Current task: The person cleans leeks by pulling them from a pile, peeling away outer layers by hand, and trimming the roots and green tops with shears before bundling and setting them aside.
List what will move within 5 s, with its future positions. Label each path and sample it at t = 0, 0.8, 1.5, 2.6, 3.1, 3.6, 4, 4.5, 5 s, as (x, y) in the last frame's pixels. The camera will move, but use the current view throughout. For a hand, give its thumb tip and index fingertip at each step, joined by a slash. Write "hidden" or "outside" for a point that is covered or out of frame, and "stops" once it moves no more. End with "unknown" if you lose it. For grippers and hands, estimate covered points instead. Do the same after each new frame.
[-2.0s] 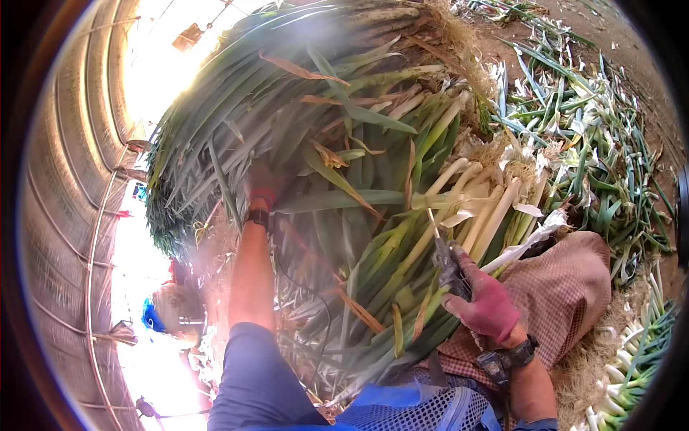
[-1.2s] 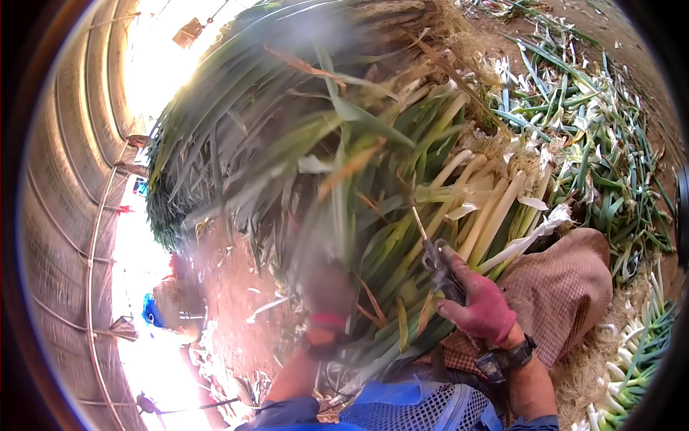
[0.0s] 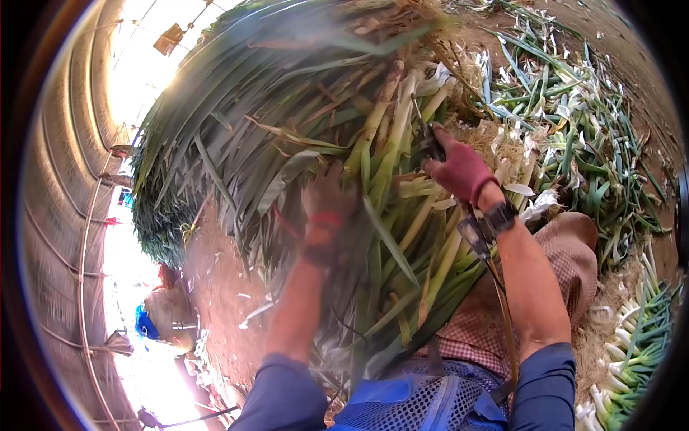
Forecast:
air blow gun with metal nozzle: (431, 140) (414, 239) (413, 137) (505, 237) (468, 223) (452, 207) (474, 244) (451, 248) (415, 260)
leek with green leaves: (382, 178) (382, 178) (382, 178) (436, 195) (447, 246) (447, 246) (447, 246) hidden hidden
leek with green leaves: (353, 167) (366, 183) (369, 180) (400, 183) (400, 183) (397, 184) (424, 152) (432, 229) (432, 229)
slender leek: hidden hidden hidden hidden hidden hidden hidden (370, 189) (357, 214)
left hand: (351, 180)/(338, 158) (375, 191)/(353, 171) (374, 186)/(359, 175) (440, 192)/(430, 180) (424, 212)/(417, 198) (404, 185)/(388, 171) (432, 156)/(434, 134) (400, 215)/(397, 198) (379, 259)/(377, 253)
right hand: (428, 161)/(440, 127) (417, 274)/(422, 218) (417, 156)/(423, 120) (504, 279)/(518, 220) (469, 253)/(478, 201) (458, 241)/(465, 188) (473, 279)/(486, 223) (454, 283)/(458, 221) (423, 286)/(429, 233)

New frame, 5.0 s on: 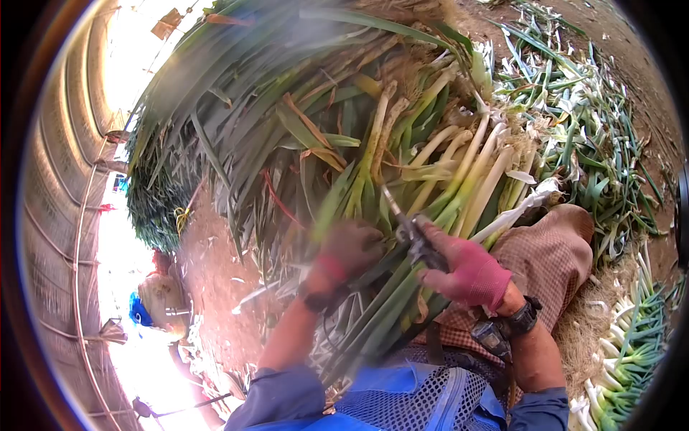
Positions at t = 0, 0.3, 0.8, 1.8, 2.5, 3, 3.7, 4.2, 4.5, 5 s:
air blow gun with metal nozzle: (416, 240) (395, 241) (407, 152) (476, 235) (405, 254) (397, 230) (434, 231) (448, 228) (503, 203) (438, 247)
slender leek: (356, 192) (355, 185) (368, 185) (424, 156) (423, 199) (423, 199) (423, 199) hidden hidden hidden
leek with brown outer skin: (376, 172) (376, 172) hidden hidden (358, 206) (355, 204) (372, 207) (411, 207) (436, 175) (436, 175)
left hand: (378, 241)/(375, 234) (345, 206)/(341, 195) (370, 195)/(354, 181) (420, 152)/(409, 145) (372, 230)/(377, 230) (350, 214)/(344, 211) (380, 212)/(366, 196) (417, 213)/(399, 200) (413, 140)/(400, 125) (306, 126)/(286, 106)
right hand: (424, 268)/(430, 214) (400, 266)/(402, 214) (410, 170)/(422, 128) (474, 274)/(488, 216) (414, 285)/(415, 232) (401, 253)/(410, 211) (438, 263)/(447, 209) (453, 261)/(460, 201) (500, 229)/(517, 175) (441, 281)/(449, 219)

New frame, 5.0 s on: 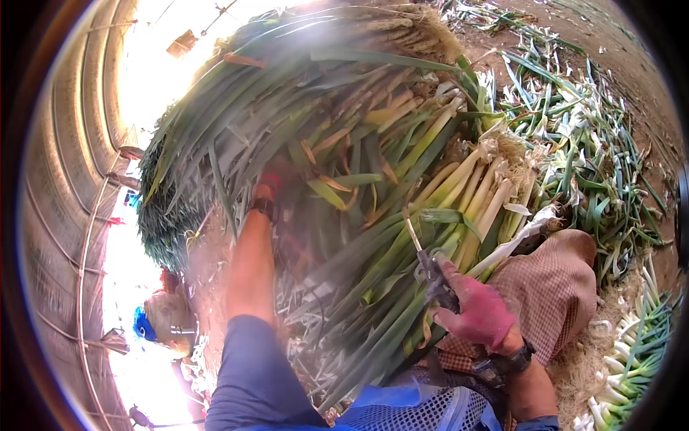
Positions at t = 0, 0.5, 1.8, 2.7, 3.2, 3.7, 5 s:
air blow gun with metal nozzle: (435, 279) (444, 265) (413, 301) (434, 242) (464, 245) (476, 242) (459, 233)
thick leek: hidden (364, 220) (358, 224) (368, 223) (436, 261) (435, 241) (435, 241)
left hand: (317, 165)/(298, 144) (360, 250)/(344, 241) (354, 242)/(353, 222) (366, 242)/(361, 222) (423, 294)/(418, 269) (296, 150)/(318, 152) (403, 239)/(402, 231)
right hand: (437, 309)/(446, 253) (443, 299)/(453, 246) (421, 325)/(420, 269) (432, 274)/(440, 221) (463, 273)/(471, 218) (472, 270)/(486, 224) (463, 260)/(464, 208)

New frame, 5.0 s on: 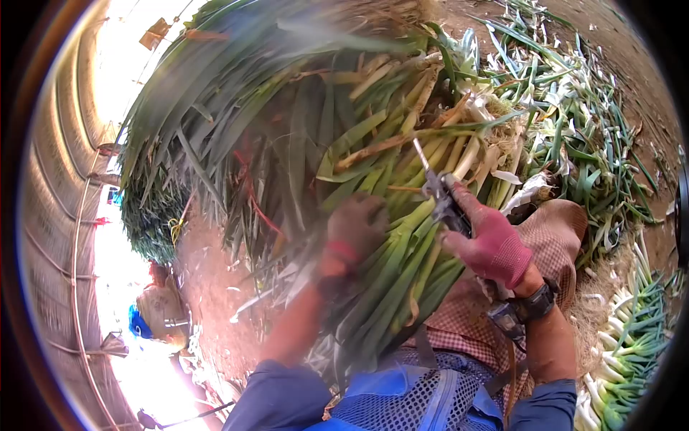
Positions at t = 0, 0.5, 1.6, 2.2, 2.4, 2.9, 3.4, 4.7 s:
air blow gun with metal nozzle: (445, 201) (457, 91) (438, 165) (448, 167) (433, 207) (440, 164) (448, 203) (435, 162)
left hand: (383, 210)/(382, 201) (385, 204)/(379, 192) (387, 201)/(380, 192) (387, 200)/(381, 191) (390, 211)/(386, 202) (379, 177)/(371, 165) (396, 179)/(380, 157) (369, 198)/(354, 174)
right hand: (449, 231)/(449, 174) (457, 113)/(458, 92) (445, 178)/(441, 140) (447, 188)/(443, 160) (433, 226)/(438, 186) (436, 178)/(445, 155) (444, 224)/(453, 185) (428, 173)/(435, 159)

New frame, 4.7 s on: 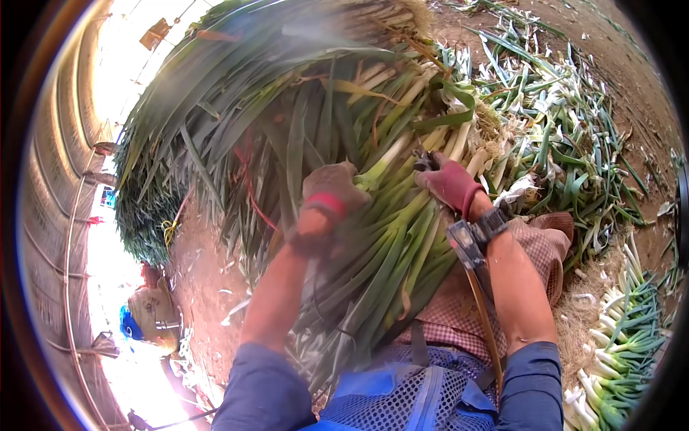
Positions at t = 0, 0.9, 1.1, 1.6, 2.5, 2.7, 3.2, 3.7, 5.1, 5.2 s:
air blow gun with metal nozzle: (425, 163) (443, 197) (467, 179) (416, 165) (427, 162) (429, 179) (464, 192) (563, 251) hidden hidden
long white-stemmed leek: (368, 181) (389, 282) (415, 305) (421, 283) stops
leek with dry orange leaf: hidden hidden hidden (385, 129) (399, 130) (407, 140) (410, 145) (401, 145) (439, 157) (438, 156)
left hand: (363, 195)/(350, 173) (387, 301)/(380, 274) (391, 336)/(392, 310) (378, 161)/(374, 154) (395, 140)/(384, 135) (398, 150)/(386, 145) (406, 159)/(392, 150) (404, 153)/(392, 141) (462, 182)/(455, 152) (455, 175)/(450, 152)
right hand: (418, 172)/(426, 160) (441, 224)/(446, 173) (461, 198)/(471, 162) (410, 180)/(422, 147) (428, 178)/(434, 144) (428, 205)/(437, 159) (464, 214)/(477, 173) (557, 265)/(577, 237) (495, 115)/(479, 117) (491, 141)/(477, 136)

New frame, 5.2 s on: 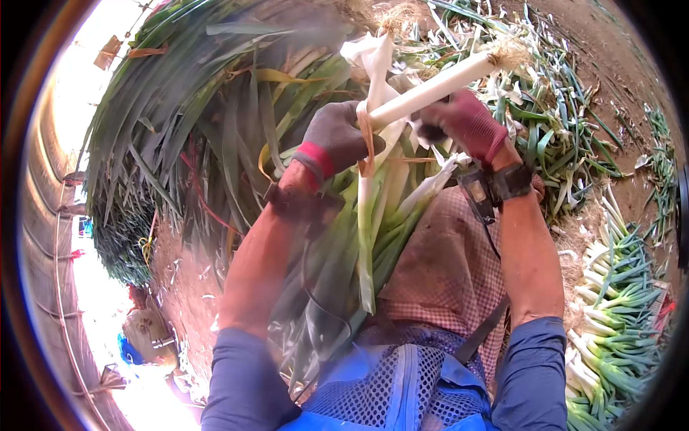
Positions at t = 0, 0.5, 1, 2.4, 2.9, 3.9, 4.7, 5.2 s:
leek with dry orange leaf: (361, 125) (373, 113) (373, 114) (330, 91) (217, 94) (336, 141) (345, 113) (416, 121)
bunch of peeled leeks: (371, 221) (371, 221) (371, 221) (371, 221) (361, 178) (360, 196) (400, 185) (404, 164)
left hand: (383, 141)/(378, 119) (387, 128)/(380, 111) (389, 126)/(383, 110) (357, 108)/(349, 95) (254, 94)/(252, 79) (380, 166)/(357, 155) (384, 115)/(371, 116) (435, 165)/(417, 97)
right hand: (417, 99)/(404, 97) (467, 132)/(469, 134) (503, 120)/(504, 103) (382, 135)/(367, 123) (362, 111)/(379, 120) (388, 112)/(370, 95) (487, 100)/(475, 87) (482, 96)/(464, 88)

